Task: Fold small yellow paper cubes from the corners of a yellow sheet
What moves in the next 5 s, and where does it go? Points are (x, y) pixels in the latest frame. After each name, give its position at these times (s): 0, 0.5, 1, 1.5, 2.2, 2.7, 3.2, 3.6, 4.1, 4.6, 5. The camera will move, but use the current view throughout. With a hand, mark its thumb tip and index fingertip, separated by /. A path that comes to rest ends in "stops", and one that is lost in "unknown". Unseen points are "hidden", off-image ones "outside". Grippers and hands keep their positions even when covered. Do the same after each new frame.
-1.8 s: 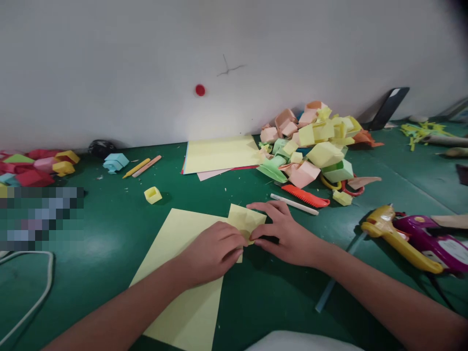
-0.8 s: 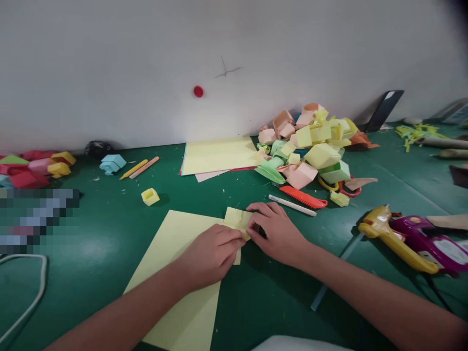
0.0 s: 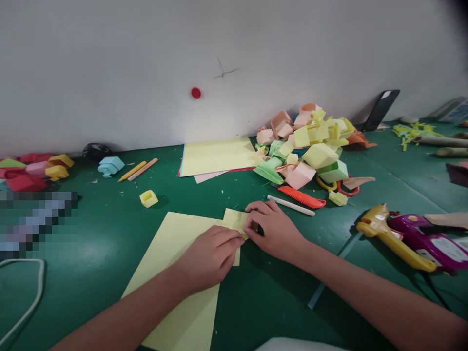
left hand: (234, 249)/(248, 242) (235, 252)/(248, 246) (231, 255)/(241, 255) (234, 254)/(243, 254) (236, 253)/(242, 255) (237, 254)/(238, 257) (234, 252)/(247, 252) (232, 246)/(240, 250) (228, 249)/(239, 251) (230, 251)/(246, 248) (233, 253)/(248, 251)
right hand: (248, 227)/(249, 230) (248, 227)/(250, 230) (247, 228)/(250, 231) (247, 233)/(251, 230) (262, 230)/(247, 221) (261, 228)/(249, 224) (259, 238)/(247, 236) (258, 247)/(250, 245) (249, 241)/(248, 242) (245, 233)/(245, 234) (246, 233)/(246, 233)

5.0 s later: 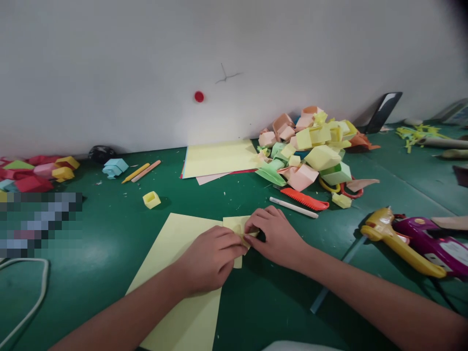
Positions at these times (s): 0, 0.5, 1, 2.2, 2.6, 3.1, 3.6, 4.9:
left hand: (235, 255)/(251, 253) (235, 258)/(252, 254) (236, 257)/(252, 255) (235, 257)/(250, 256) (239, 266)/(241, 264) (240, 257)/(247, 254) (236, 249)/(244, 246) (238, 255)/(254, 251)
right hand: (248, 235)/(248, 235) (248, 235)/(248, 234) (251, 243)/(249, 235) (263, 228)/(250, 225) (260, 232)/(252, 224) (272, 229)/(254, 234) (260, 237)/(254, 240) (251, 233)/(248, 231)

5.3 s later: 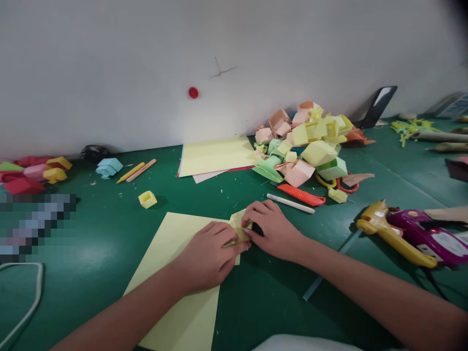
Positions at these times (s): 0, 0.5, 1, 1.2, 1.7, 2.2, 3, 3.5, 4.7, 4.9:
small yellow paper square: (240, 228) (240, 226) (240, 227) (241, 227) (245, 230) (247, 238) stops
left hand: (236, 253)/(250, 247) (237, 254)/(251, 246) (237, 256)/(251, 249) (237, 257)/(251, 249) (236, 255)/(243, 255) (234, 252)/(246, 249) (236, 252)/(244, 248) (241, 257)/(247, 254) stops
right hand: (249, 230)/(245, 228) (248, 229)/(245, 228) (248, 235)/(245, 228) (250, 234)/(246, 219) (262, 214)/(247, 213) (263, 238)/(258, 244) (251, 235)/(246, 231) (254, 254)/(255, 253) (256, 237)/(253, 240) (256, 236)/(254, 240)

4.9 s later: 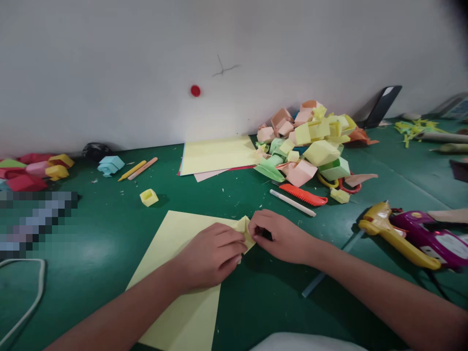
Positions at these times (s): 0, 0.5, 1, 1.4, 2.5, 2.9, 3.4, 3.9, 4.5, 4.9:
right hand: (258, 235)/(255, 239) (262, 232)/(255, 240) (267, 229)/(257, 235) (260, 238)/(249, 229) (268, 241)/(245, 229) (267, 251)/(246, 229) (263, 246)/(242, 229) (260, 245)/(249, 238) (258, 249)/(250, 244) (255, 241)/(249, 240)

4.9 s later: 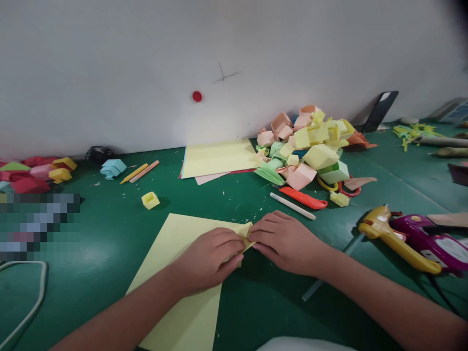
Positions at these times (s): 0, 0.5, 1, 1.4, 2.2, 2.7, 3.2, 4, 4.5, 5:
left hand: (241, 255)/(246, 252) (240, 247)/(245, 239) (236, 245)/(245, 237) (238, 245)/(241, 247) (235, 239)/(241, 237) (241, 252)/(244, 250) (232, 242)/(243, 234) (235, 238)/(241, 236) (235, 237)/(239, 236) (237, 243)/(244, 239)
right hand: (255, 245)/(249, 243) (252, 240)/(248, 242) (251, 238)/(245, 237) (250, 240)/(253, 243) (252, 233)/(252, 238) (253, 233)/(254, 236) (255, 236)/(252, 240) (254, 233)/(249, 234) (251, 230)/(249, 233) (251, 229)/(252, 234)

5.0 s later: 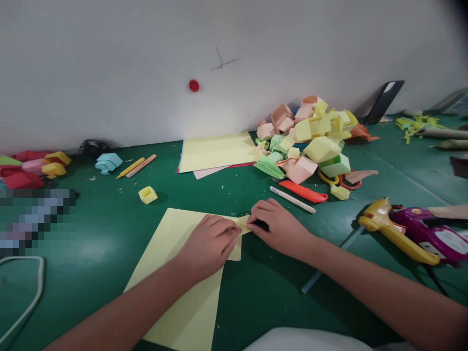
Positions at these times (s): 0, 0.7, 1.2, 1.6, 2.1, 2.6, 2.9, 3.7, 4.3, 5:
left hand: (236, 237)/(244, 233) (243, 255)/(244, 238) (241, 262)/(241, 237) (239, 255)/(242, 238) (236, 230)/(234, 233) (237, 228)/(240, 218) (237, 227)/(239, 221) (233, 225)/(242, 225) (232, 241)/(242, 235) (236, 275)/(241, 236)
right hand: (250, 223)/(251, 228) (255, 238)/(245, 241) (260, 234)/(253, 238) (261, 226)/(256, 230) (253, 233)/(256, 236) (253, 234)/(258, 237) (254, 233)/(256, 236) (253, 224)/(251, 229) (261, 236)/(248, 236) (255, 241)/(247, 234)

